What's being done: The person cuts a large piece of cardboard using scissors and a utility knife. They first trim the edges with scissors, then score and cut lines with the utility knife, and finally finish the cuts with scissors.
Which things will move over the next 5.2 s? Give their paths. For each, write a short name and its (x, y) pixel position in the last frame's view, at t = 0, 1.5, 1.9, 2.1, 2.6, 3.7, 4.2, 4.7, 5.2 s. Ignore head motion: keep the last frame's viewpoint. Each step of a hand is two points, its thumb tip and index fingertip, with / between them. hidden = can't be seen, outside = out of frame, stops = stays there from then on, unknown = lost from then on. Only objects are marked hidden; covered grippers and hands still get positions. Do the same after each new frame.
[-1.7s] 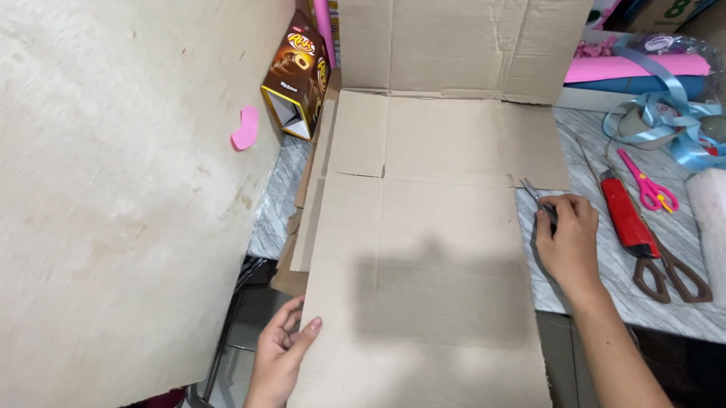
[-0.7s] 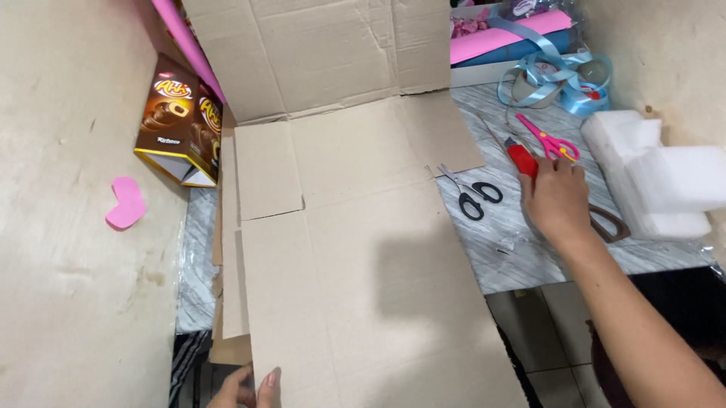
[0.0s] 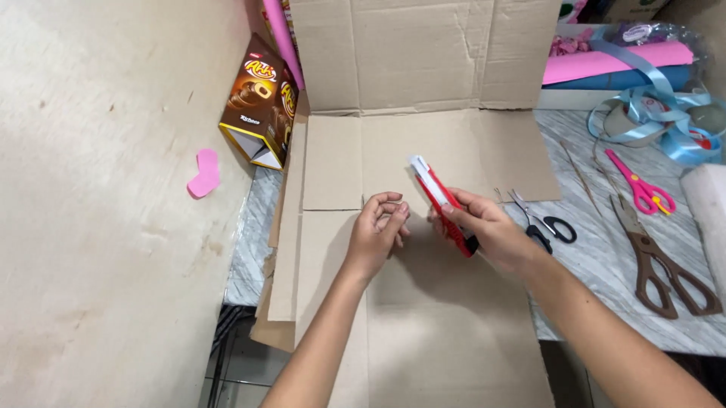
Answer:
red utility knife: (445, 206) (412, 212) (425, 210) (423, 211) (423, 213) (425, 209) (426, 208) (421, 195) (406, 203)
left hand: (405, 205)/(401, 199) (439, 224)/(422, 208) (431, 211)/(426, 200) (432, 214)/(418, 200) (430, 214)/(420, 202) (434, 217)/(434, 200) (425, 233)/(411, 221) (423, 260)/(397, 222) (422, 259)/(395, 222)
right hand: (443, 207)/(430, 193) (437, 193)/(409, 208) (442, 187)/(413, 202) (439, 188)/(411, 199) (437, 194)/(409, 199) (433, 196)/(412, 196) (432, 198)/(414, 192) (431, 208)/(420, 190) (414, 212)/(392, 196)

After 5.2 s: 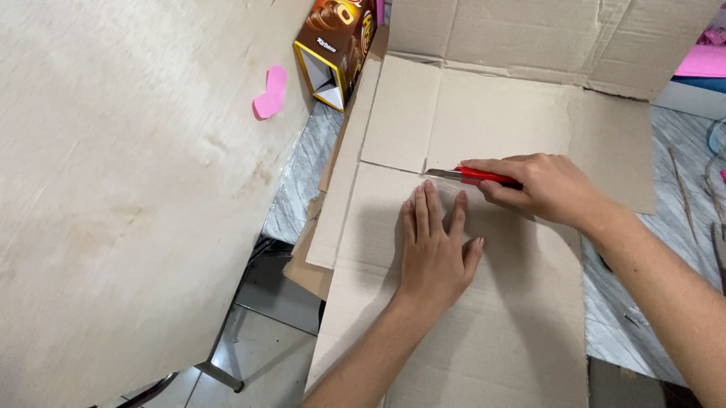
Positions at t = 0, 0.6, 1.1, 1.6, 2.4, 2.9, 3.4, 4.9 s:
red utility knife: (480, 176) (479, 176) (479, 176) (488, 179) (523, 187) (540, 191) (579, 199) (598, 197)
left hand: (482, 240)/(462, 194) (480, 240)/(461, 194) (483, 240)/(461, 194) (483, 242)/(461, 197) (481, 241)/(462, 197) (481, 241)/(462, 197) (481, 241)/(464, 198) (396, 250)/(346, 217)
right hand: (486, 187)/(464, 165) (484, 187)/(465, 165) (487, 186)/(468, 165) (500, 185)/(482, 170) (529, 199)/(510, 177) (548, 203)/(527, 182) (589, 214)/(565, 187) (599, 205)/(593, 217)

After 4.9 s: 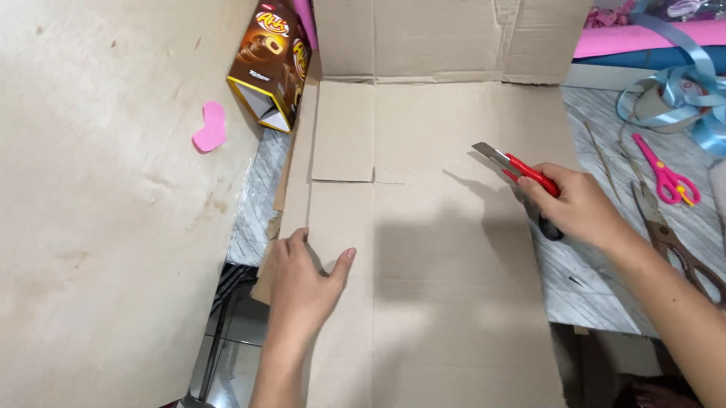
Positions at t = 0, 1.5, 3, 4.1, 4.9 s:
red utility knife: (525, 172) (522, 165) (489, 150) (453, 173) (425, 178)
left hand: (351, 250)/(303, 228) (325, 201)/(308, 187) (334, 210)/(308, 209) (423, 229)/(405, 195) (432, 232)/(404, 196)
right hand: (526, 179)/(526, 191) (523, 176)/(517, 204) (485, 160)/(486, 175) (457, 183)/(458, 174) (429, 187)/(434, 175)

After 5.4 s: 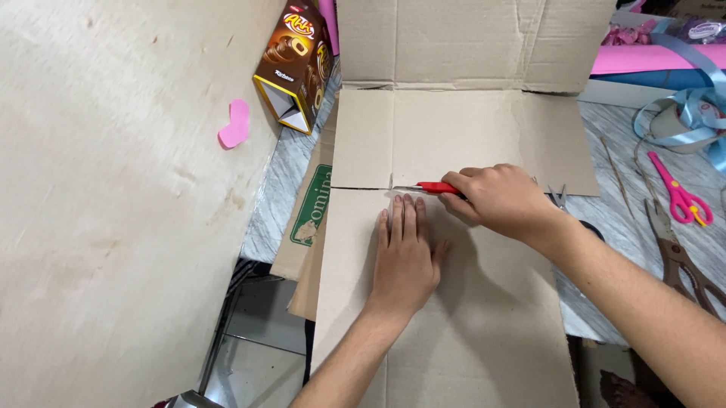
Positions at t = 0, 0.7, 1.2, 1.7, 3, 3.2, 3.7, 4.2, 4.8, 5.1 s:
red utility knife: (440, 188) (440, 189) (441, 187) (457, 186) (497, 188) (502, 187) (531, 190) (554, 189) (576, 189) (581, 190)
right hand: (444, 196)/(448, 184) (445, 197)/(448, 185) (446, 196)/(447, 184) (466, 195)/(462, 181) (505, 197)/(499, 182) (510, 199)/(504, 184) (541, 199)/(536, 194) (565, 202)/(558, 192) (591, 203)/(581, 188) (596, 204)/(584, 187)

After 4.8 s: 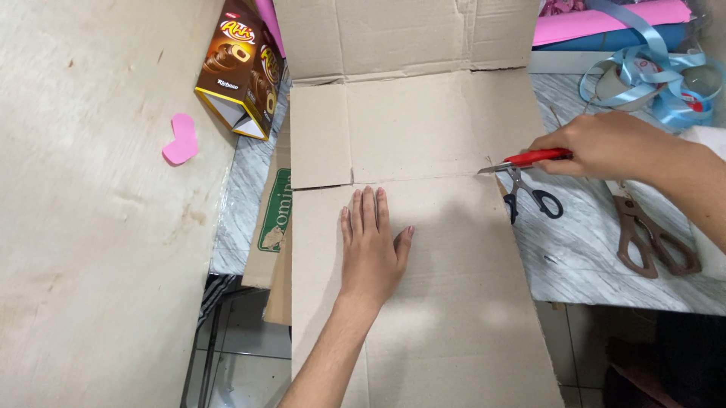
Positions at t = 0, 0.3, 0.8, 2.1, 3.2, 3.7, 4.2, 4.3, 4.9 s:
red utility knife: (530, 158) (535, 158) (539, 158) (449, 168) (434, 167) (473, 164) (514, 163) (522, 164) (567, 150)
right hand: (544, 169)/(535, 155) (549, 169)/(537, 154) (554, 170)/(542, 154) (454, 181)/(445, 169) (445, 174)/(437, 162) (483, 175)/(468, 161) (530, 171)/(511, 155) (536, 173)/(517, 157) (582, 165)/(557, 145)

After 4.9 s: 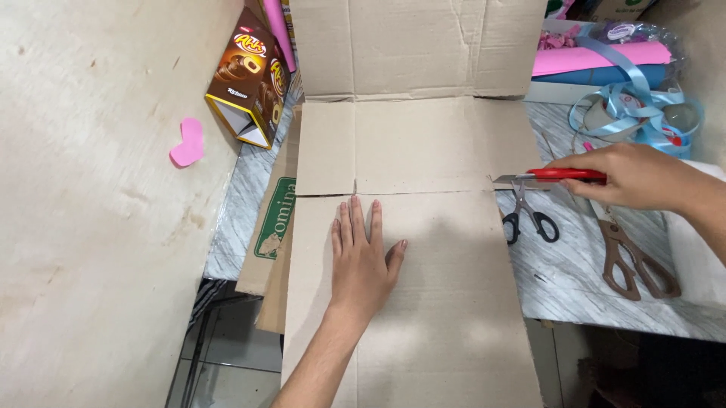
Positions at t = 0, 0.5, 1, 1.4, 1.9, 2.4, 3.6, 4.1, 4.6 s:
red utility knife: (556, 175) (461, 182) (390, 175) (393, 173) (395, 174) (395, 176) (392, 190) (395, 190) (414, 187)
left hand: (402, 243)/(373, 203) (370, 216)/(327, 192) (378, 219)/(337, 194) (375, 223)/(340, 197) (375, 220)/(349, 199) (375, 218)/(350, 198) (373, 217)/(345, 201) stops
right hand: (569, 188)/(546, 169) (464, 196)/(455, 179) (393, 188)/(385, 181) (395, 187)/(387, 180) (394, 187)/(387, 179) (394, 190)/(387, 181) (405, 204)/(401, 191) (409, 193)/(414, 192) (424, 192)/(427, 191)

